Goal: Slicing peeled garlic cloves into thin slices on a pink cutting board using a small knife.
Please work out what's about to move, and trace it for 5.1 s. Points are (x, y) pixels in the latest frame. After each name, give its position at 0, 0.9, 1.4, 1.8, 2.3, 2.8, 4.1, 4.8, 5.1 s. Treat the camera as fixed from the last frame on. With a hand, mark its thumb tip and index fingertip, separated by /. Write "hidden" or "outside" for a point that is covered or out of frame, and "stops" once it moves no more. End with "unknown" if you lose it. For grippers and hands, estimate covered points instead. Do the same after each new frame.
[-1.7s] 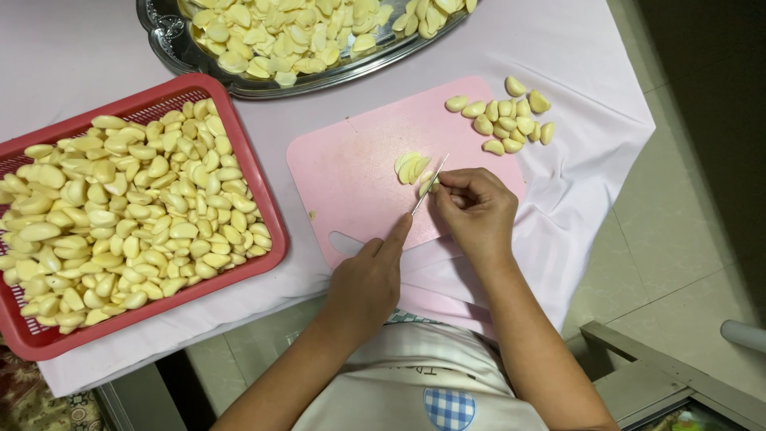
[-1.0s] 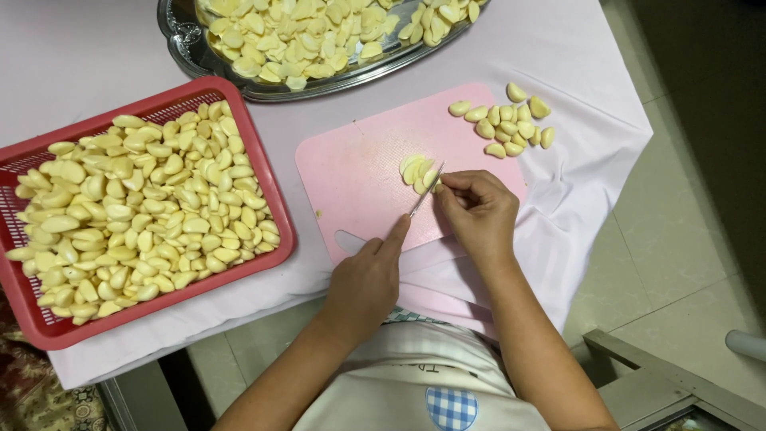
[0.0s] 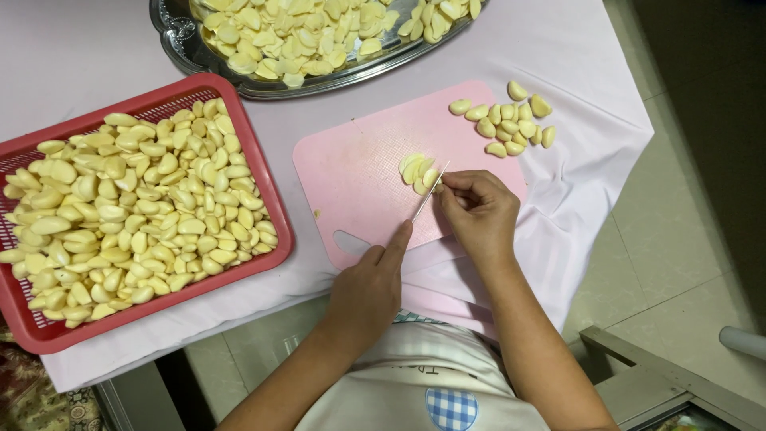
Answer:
small paring knife: (427, 196) (433, 181) (425, 197) (424, 201) (427, 198) (429, 190) (413, 214) (413, 208) (411, 206)
partly sliced garlic clove: (439, 186) (438, 185) (438, 185) (439, 185) (439, 186) (439, 185) outside hidden hidden
peeled garlic clove: (460, 107) (460, 107) (460, 107) (460, 107) (460, 107) (460, 107) (460, 107) (458, 102) (461, 162)
left hand: (394, 267)/(405, 226) (404, 244)/(414, 205) (393, 264)/(403, 224) (389, 269)/(401, 230) (394, 265)/(405, 226) (399, 258)/(409, 219) (393, 255)/(398, 222) (392, 251)/(397, 218) (388, 251)/(393, 215)
right hand: (440, 185)/(447, 178) (440, 186)/(446, 177) (443, 187)/(447, 178) (442, 185)/(446, 176) (442, 184)/(447, 177) (440, 186)/(445, 178) (479, 7)/outside (467, 109)/(453, 90) (473, 164)/(468, 144)

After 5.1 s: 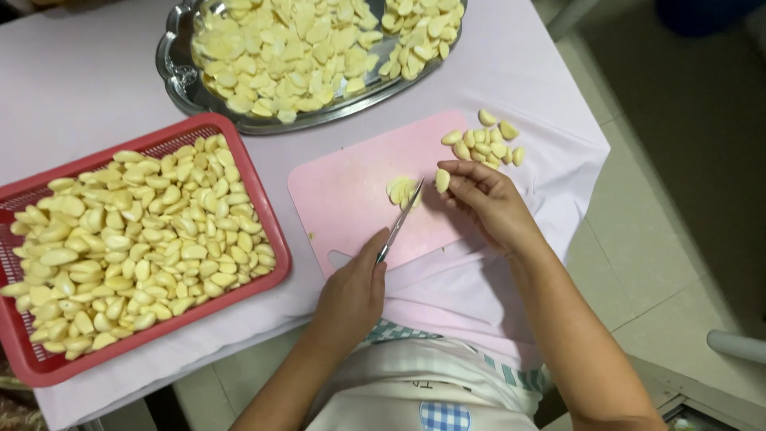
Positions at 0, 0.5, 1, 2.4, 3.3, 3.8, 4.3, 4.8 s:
small paring knife: (399, 223) (409, 217) (413, 213) (412, 218) (410, 218) (407, 224) stops
peeled garlic clove: (442, 181) (420, 208) stops
left hand: (380, 265)/(383, 232) (387, 269)/(392, 236) (390, 273)/(396, 238) (383, 276)/(393, 245) (378, 274)/(389, 243) (374, 286)/(386, 251) stops
right hand: (453, 182)/(447, 165) (431, 208)/(431, 199) (426, 212)/(432, 202) (422, 214)/(427, 206) stops

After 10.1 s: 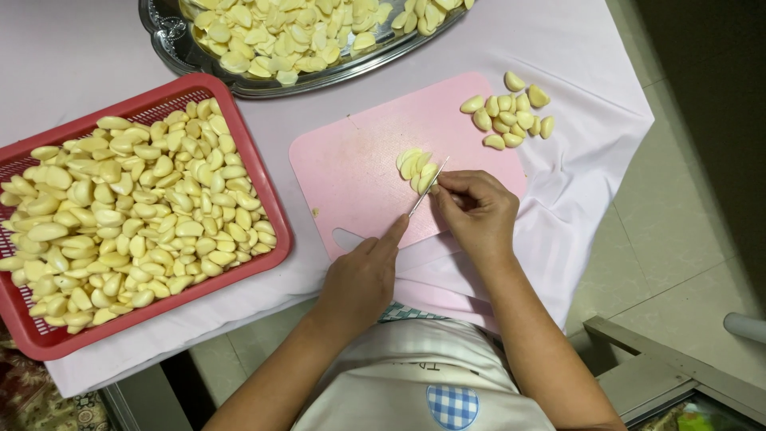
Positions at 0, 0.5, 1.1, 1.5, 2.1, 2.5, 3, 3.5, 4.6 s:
left hand: (390, 253)/(403, 218) (399, 242)/(409, 207) (382, 264)/(393, 227) (384, 262)/(397, 227) (390, 255)/(403, 220) (389, 256)/(401, 221) (382, 266)/(393, 227) (381, 270)/(393, 231) (390, 256)/(402, 221)

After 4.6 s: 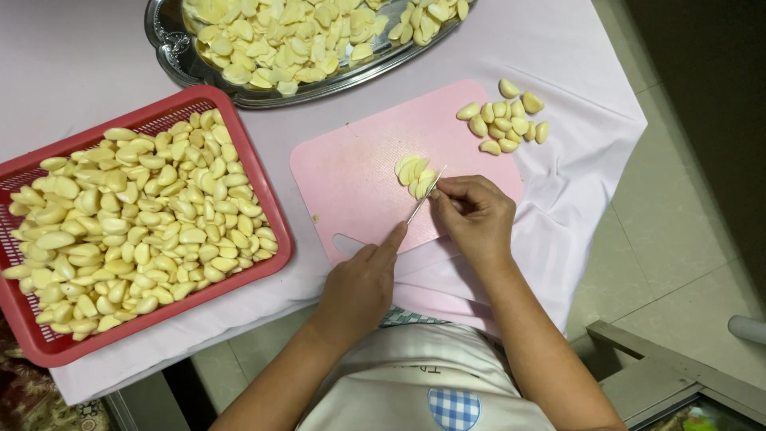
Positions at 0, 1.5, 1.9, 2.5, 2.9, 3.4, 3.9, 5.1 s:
small paring knife: (423, 200) (404, 221) (402, 229) (404, 224) (402, 220) (419, 206) (421, 206) (426, 200)
peeled garlic clove: (433, 188) (460, 133) outside hidden hidden hidden hidden hidden
peeled garlic clove: (509, 89) (509, 89) (509, 89) (503, 110) (499, 125) (433, 190) stops
left hand: (389, 260)/(401, 226) (382, 259)/(387, 234) (380, 264)/(384, 242) (383, 260)/(387, 236) (385, 257)/(391, 227) (394, 254)/(399, 225) (390, 267)/(397, 235) (396, 260)/(403, 230)
right hand: (435, 192)/(440, 185) (457, 135)/(465, 122) outside (514, 88)/(506, 80) (509, 123)/(499, 109) (433, 200)/(441, 182) (434, 202)/(441, 190) (431, 202)/(438, 192)

